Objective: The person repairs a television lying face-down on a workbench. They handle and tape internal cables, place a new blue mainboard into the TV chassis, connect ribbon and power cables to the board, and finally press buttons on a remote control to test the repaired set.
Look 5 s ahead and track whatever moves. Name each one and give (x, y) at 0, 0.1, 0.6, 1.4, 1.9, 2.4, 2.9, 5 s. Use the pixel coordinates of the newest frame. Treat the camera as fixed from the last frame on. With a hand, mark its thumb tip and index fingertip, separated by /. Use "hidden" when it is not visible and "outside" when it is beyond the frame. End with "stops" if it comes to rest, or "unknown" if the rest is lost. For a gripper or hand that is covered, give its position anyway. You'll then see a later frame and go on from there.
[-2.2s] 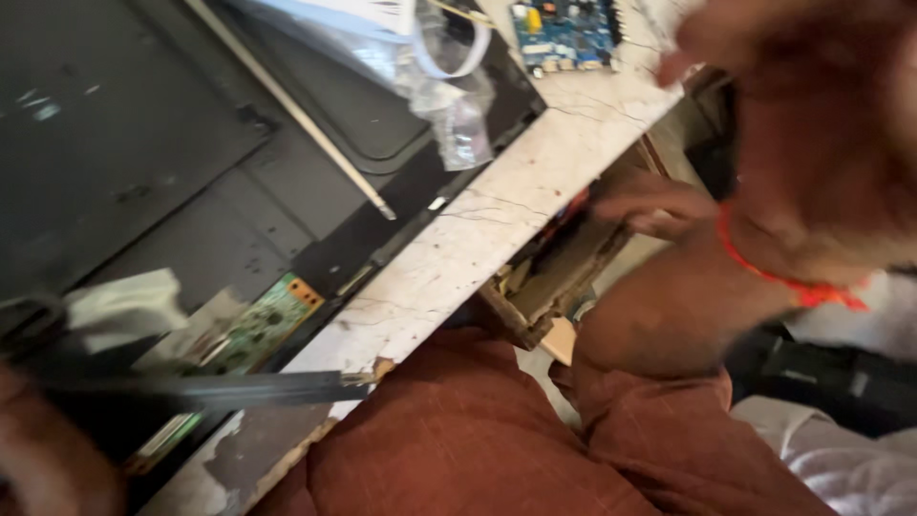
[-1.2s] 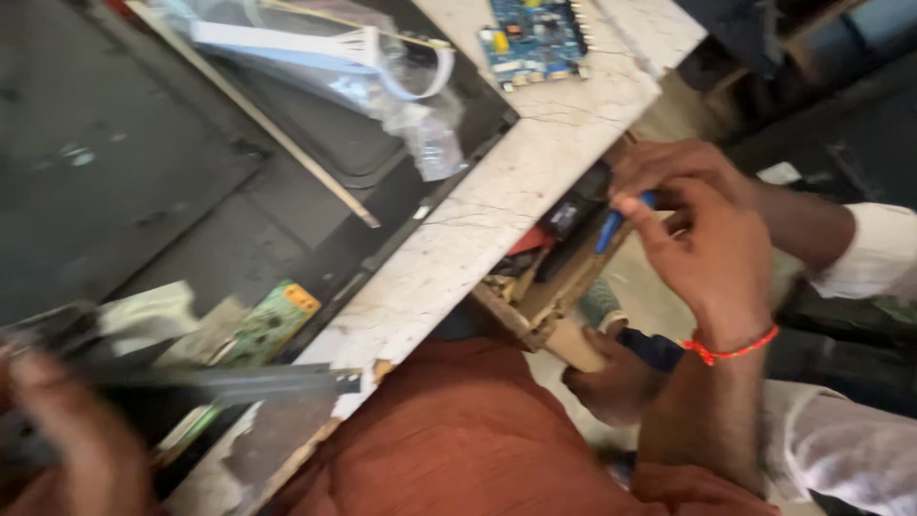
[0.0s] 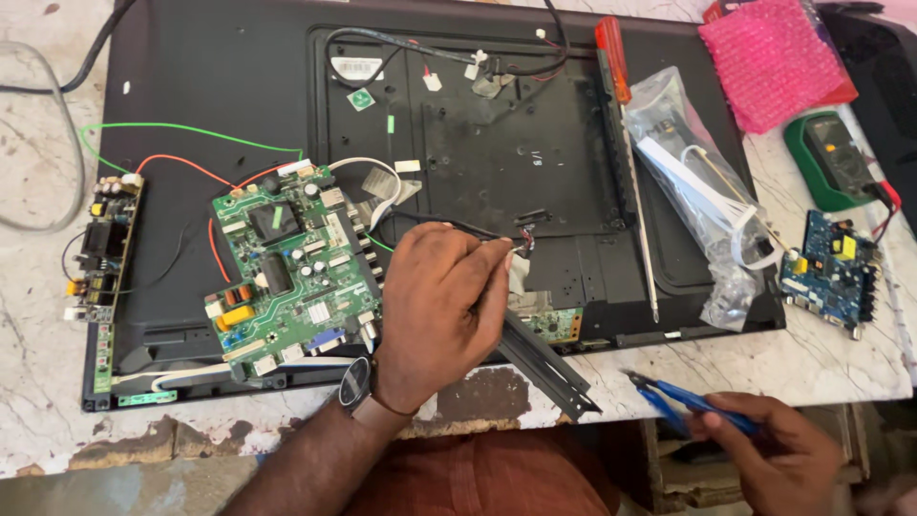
blue-handled wire cutters: (676, 401) (678, 392) (660, 391) (548, 249) (548, 237) (547, 268) (584, 307) hidden
green mainboard: (294, 269) (294, 269) (294, 269) (294, 269) (294, 269) (294, 269) (274, 268) outside
small black power board: (105, 247) (105, 247) (105, 247) (105, 247) (105, 247) (105, 247) (105, 247) (83, 233)
black display cable with connector: (502, 239) (511, 235) (512, 222) (493, 182) (496, 181) (492, 215) (508, 202) (508, 202)
left hand: (508, 264)/(510, 244) (510, 261)/(512, 241) (509, 244)/(510, 226) (492, 206)/(492, 193) (496, 202)/(492, 191) (490, 238)/(490, 228) (456, 230)/(455, 224) outside
right hand: (714, 419)/(715, 396) (711, 397)/(709, 376) (670, 425)/(675, 366) (548, 278)/(534, 261) (545, 264)/(530, 251) (538, 295)/(535, 284) (571, 329)/(559, 298) unknown

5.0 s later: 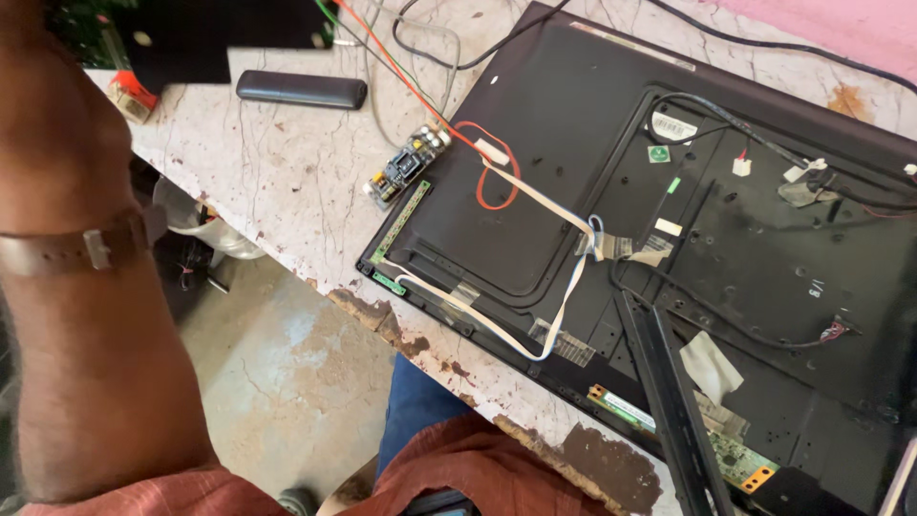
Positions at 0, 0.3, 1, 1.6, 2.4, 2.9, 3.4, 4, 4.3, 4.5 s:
blue-handled wire cutters: hidden hidden (545, 190) (732, 148) hidden hidden outside stops
green mainboard: (201, 32) (185, 30) (248, 71) (129, 5) hidden hidden (299, 163) stops
small black power board: (407, 166) (405, 165) (391, 144) stops
black display cable with connector: (810, 343) (810, 343) (810, 343) (810, 343) (810, 343) (802, 322) (821, 327) (811, 340) (801, 346) (807, 349)
white ribbon cable: (559, 212) (559, 212) (532, 220) (667, 203) stops
left hand: outside outside (156, 93)/(116, 63) (129, 53)/(98, 39) (420, 195)/(413, 165) (806, 363)/(795, 299) (798, 336)/(802, 325) (777, 337)/(821, 334) (752, 337)/(802, 329) (757, 342)/(808, 333)

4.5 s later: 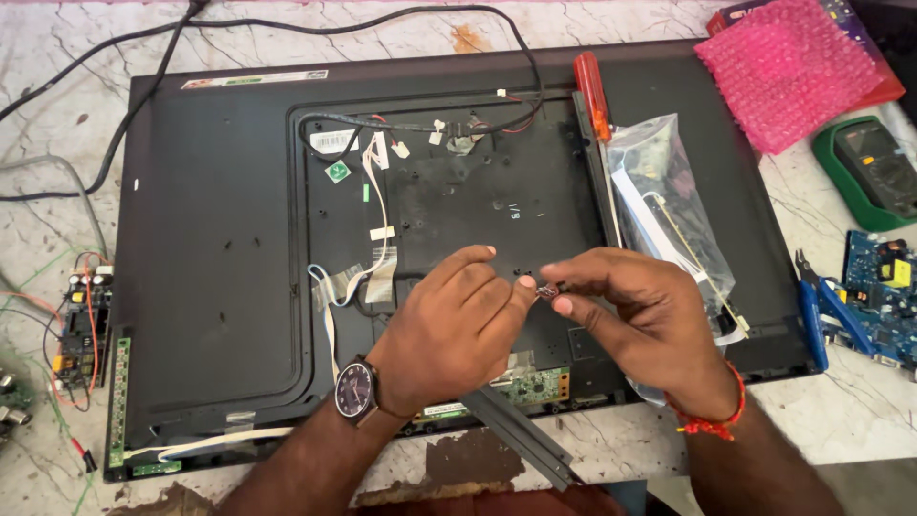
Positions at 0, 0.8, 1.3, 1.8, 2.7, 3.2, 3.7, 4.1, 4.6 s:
black display cable with connector: (542, 291) (536, 282) (539, 236) (468, 299) (518, 242) (508, 237) (528, 257) (525, 263) (522, 294)
black electrical tape roll: hidden hidden outside outside (490, 470) (568, 304) (541, 292) (535, 314) (547, 323)
left hand: (508, 310)/(529, 285) (515, 306)/(520, 290) (521, 265)/(523, 245) (339, 494)/(338, 443) (508, 268)/(513, 243) (501, 268)/(503, 234) (512, 282)/(516, 226) (506, 279)/(514, 265) (505, 301)/(519, 285)
right hand: (560, 306)/(549, 276) (567, 290)/(567, 232) (360, 478)/(308, 395) outside/(168, 456) (497, 417)/(457, 400) (573, 283)/(560, 260) (551, 271)/(537, 248) (546, 282)/(554, 261) (560, 346)/(543, 332)

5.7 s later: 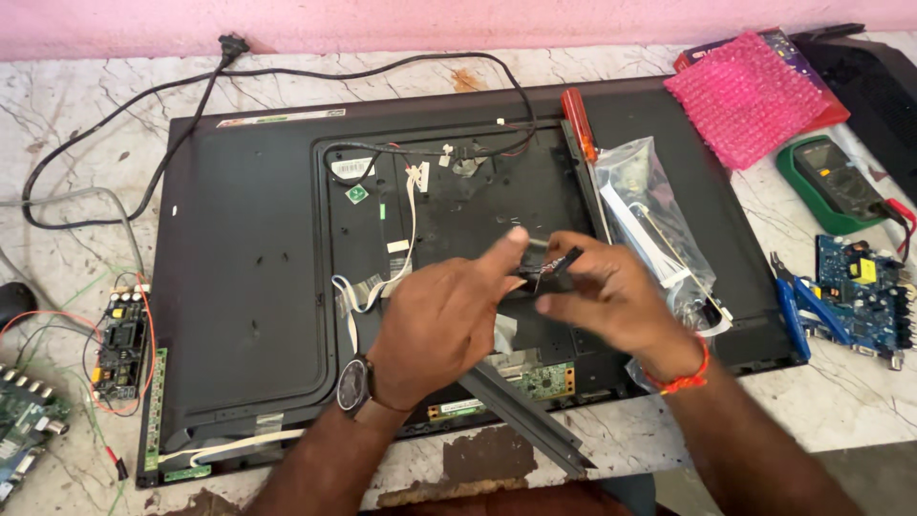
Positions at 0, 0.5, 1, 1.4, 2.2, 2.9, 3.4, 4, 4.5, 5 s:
black display cable with connector: (533, 272) (512, 266) (533, 294) (528, 276) hidden hidden (508, 249) (489, 234) (498, 244) (491, 255)
black electrical tape roll: (533, 258) (527, 309) (547, 252) (524, 257) (546, 228) (538, 246) (530, 264) (517, 269) (607, 239) (686, 213)
left hand: (502, 288)/(507, 252) (497, 278)/(500, 261) (498, 310)/(527, 282) (502, 292)/(503, 274) (488, 240)/(477, 241) (490, 251)/(502, 239) (503, 255)/(502, 251) (486, 239)/(487, 249) (495, 241)/(490, 255) (478, 234)/(471, 253)
right hand: (546, 303)/(538, 287) (537, 353)/(533, 330) (594, 246)/(556, 247) (564, 300)/(560, 295) (512, 242)/(519, 215) (512, 266)/(541, 197) (503, 277)/(499, 190) (491, 271)/(496, 252) (503, 286)/(507, 287) (522, 354)/(515, 314)

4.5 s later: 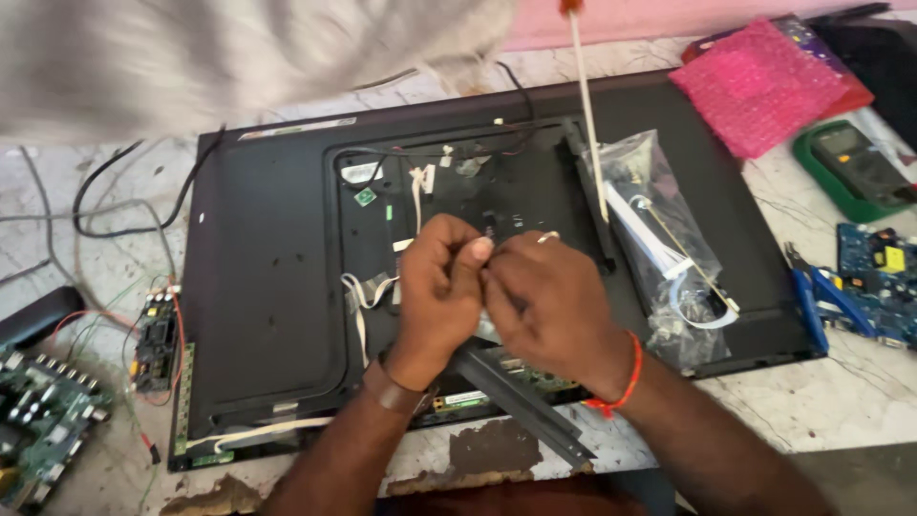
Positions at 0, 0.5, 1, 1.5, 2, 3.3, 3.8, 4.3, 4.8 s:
black display cable with connector: (489, 241) (472, 255) (492, 230) (541, 272) (542, 276) hidden hidden (540, 277) (472, 224)
black electrical tape roll: (595, 234) (679, 206) (757, 180) (718, 214) stops
left hand: (486, 238)/(482, 252) (469, 232)/(463, 250) (473, 238)/(474, 246) (517, 280)/(509, 285) (532, 306)/(520, 265) (517, 263)/(531, 265) (508, 258)/(511, 274) (500, 277)/(502, 296) (439, 244)/(443, 250)
right hand: (489, 280)/(493, 281) (504, 345)/(496, 306) (724, 191)/(737, 171) (596, 265)/(595, 202) (549, 258)/(542, 252) (534, 270)/(520, 259) (519, 269)/(503, 261) (529, 270)/(526, 257) (499, 345)/(497, 270)

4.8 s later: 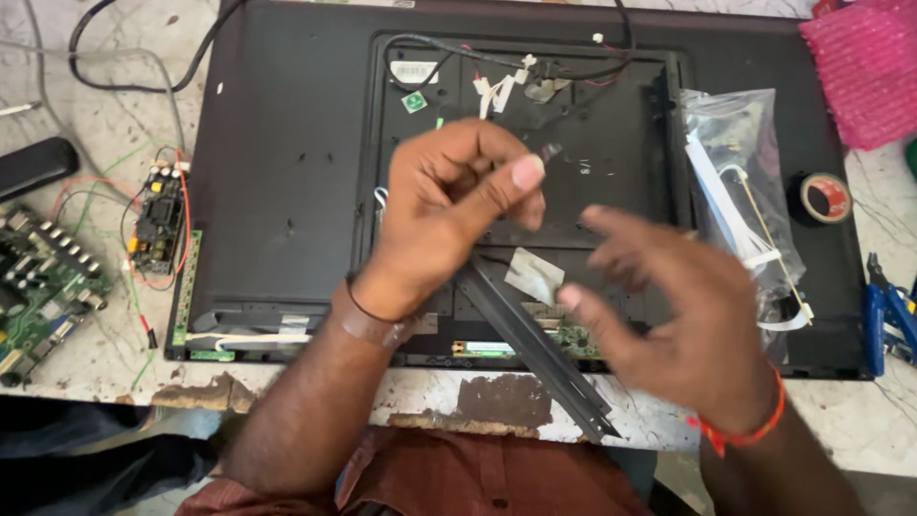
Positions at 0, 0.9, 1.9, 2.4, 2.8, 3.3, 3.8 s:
black display cable with connector: (545, 155) (358, 107) (367, 154) (319, 228) (506, 387) stops
blue mainboard: outside outside outside (859, 288) (758, 243) (607, 175) (599, 180)
left hand: (529, 167)/(529, 176) (373, 133)/(376, 143) (378, 178)/(399, 192) (420, 252)/(441, 218) (402, 286)/(531, 340) (597, 306)/(551, 105) (588, 273)/(568, 145)
right hand: (565, 298)/(586, 212) (768, 276)/(844, 206) outside unknown

